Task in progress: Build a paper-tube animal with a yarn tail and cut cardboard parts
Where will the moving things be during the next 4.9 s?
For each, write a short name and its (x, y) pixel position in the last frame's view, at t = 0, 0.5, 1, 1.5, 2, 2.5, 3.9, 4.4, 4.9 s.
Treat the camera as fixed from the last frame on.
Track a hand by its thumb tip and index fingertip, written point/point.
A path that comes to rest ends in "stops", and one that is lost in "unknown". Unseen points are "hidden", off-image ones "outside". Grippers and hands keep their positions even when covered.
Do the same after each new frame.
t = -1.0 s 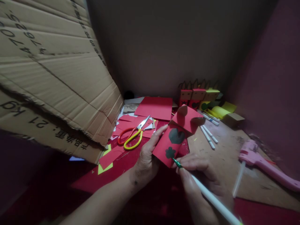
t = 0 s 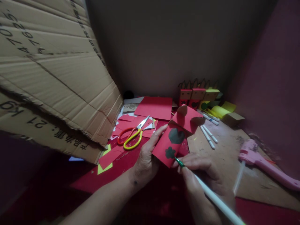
red paper-tube animal with green spots: (176, 135) (176, 135) (176, 135) (177, 136) (175, 135) (166, 117) hidden (171, 122) (171, 125)
white marker with green tip: (209, 191) (206, 194) (206, 194) (215, 199) (212, 192) (231, 165) (187, 154) (186, 161) (185, 169)
left hand: (169, 144)/(168, 126) (169, 145)/(168, 126) (168, 144)/(168, 126) (165, 142)/(167, 127) (166, 141)/(167, 126) (159, 125)/(156, 113) unknown
right hand: (183, 168)/(188, 170) (182, 172)/(185, 174) (180, 169)/(183, 173) (182, 175)/(188, 183) (185, 169)/(191, 171) (201, 147)/(200, 141) (176, 143)/(173, 141) unknown

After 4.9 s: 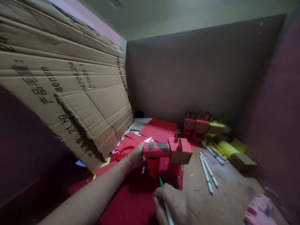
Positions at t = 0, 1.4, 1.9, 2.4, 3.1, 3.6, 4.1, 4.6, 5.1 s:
red paper-tube animal with green spots: (165, 153) (165, 149) (167, 144) stops
white marker with green tip: (167, 206) (205, 166) (216, 176) (214, 171) (205, 172) (202, 173) (198, 175) (200, 176) (195, 184)
small white marker cap: (143, 170) (143, 170) (143, 170) (143, 170) (157, 176) (171, 181) (174, 181) (179, 178) hidden
left hand: (153, 150)/(155, 144) (157, 144)/(162, 145) (158, 146)/(164, 145) (148, 147)/(151, 139) (148, 174)/(149, 173) (174, 186)/(173, 184) (177, 185)/(177, 185) (181, 179)/(178, 182) (172, 183)/(172, 185)
right hand: (159, 198)/(155, 204) (198, 160)/(199, 151) (192, 159)/(190, 165) (198, 162)/(198, 166) (191, 168)/(193, 177) (189, 176)/(193, 181) (184, 178)/(188, 183) (185, 177)/(189, 183) (202, 173)/(196, 174)

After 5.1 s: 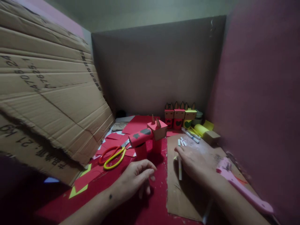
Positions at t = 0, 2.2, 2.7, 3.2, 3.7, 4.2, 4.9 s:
white marker with green tip: (180, 166) (192, 163) stops
ball of black yarn: (120, 114) (119, 111) (115, 85) (167, 160) (184, 167) (187, 169) (188, 157)
left hand: (155, 169)/(156, 171) (124, 112)/(122, 110) (117, 85)/(113, 85) unknown

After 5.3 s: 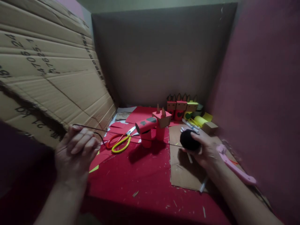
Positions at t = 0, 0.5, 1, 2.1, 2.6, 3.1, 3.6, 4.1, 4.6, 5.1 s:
ball of black yarn: (190, 140) (181, 147) stops
left hand: (79, 126)/(77, 131) (149, 153)/(152, 158) (154, 152)/(155, 157) (185, 167)/(191, 160) (173, 148)/(174, 150) (171, 154)/(169, 159) (168, 150)/(168, 154) (175, 128)/(174, 133) (161, 115)/(163, 116) (136, 99)/(140, 101)
right hand: (192, 134)/(190, 130) (176, 146)/(176, 136) (169, 153)/(174, 158) (192, 124)/(185, 123) (207, 128)/(202, 128) (216, 130)/(213, 128) (213, 132)/(212, 130) (186, 134)/(181, 136) (167, 148)/(161, 143) (166, 147)/(160, 146)

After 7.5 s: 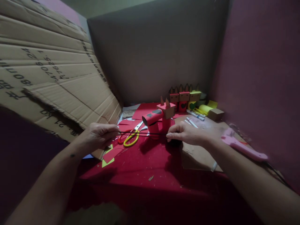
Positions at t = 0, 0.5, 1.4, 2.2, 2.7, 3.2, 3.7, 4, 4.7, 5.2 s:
left hand: (119, 135)/(118, 137) (119, 138)/(118, 142) (126, 151)/(125, 151) (167, 142)/(168, 148) (172, 142)/(171, 148) (173, 142)/(174, 145) (166, 112)/(169, 116) (160, 95)/(165, 96) (164, 94)/(170, 98) (132, 82)/(137, 81)
right hand: (166, 136)/(169, 143) (168, 132)/(172, 139) (167, 137)/(174, 144) (168, 137)/(173, 146) (172, 136)/(174, 140) (174, 133)/(174, 136) (173, 134)/(171, 133) (172, 136)/(164, 125) (156, 122)/(151, 120) (161, 125)/(160, 133)

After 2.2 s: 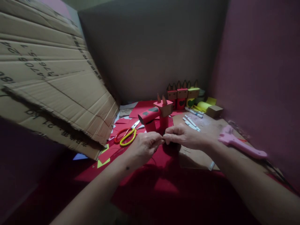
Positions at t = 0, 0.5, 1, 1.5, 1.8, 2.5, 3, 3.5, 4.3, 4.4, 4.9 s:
left hand: (163, 141)/(164, 147) (168, 141)/(168, 148) (169, 141)/(171, 144) (161, 110)/(164, 114) (153, 91)/(158, 93) (158, 91)/(164, 95) (123, 78)/(128, 77) (103, 87)/(106, 85) (102, 89)/(106, 89) (99, 91)/(104, 90) (99, 111)/(99, 110)
right hand: (163, 136)/(169, 145) (168, 135)/(170, 140) (169, 132)/(170, 135) (169, 133)/(167, 132) (169, 135)/(160, 124) (149, 121)/(145, 119) (156, 123)/(155, 132) (151, 135)/(146, 129) (125, 131)/(121, 126) (124, 133)/(122, 140) (135, 128)/(132, 137)

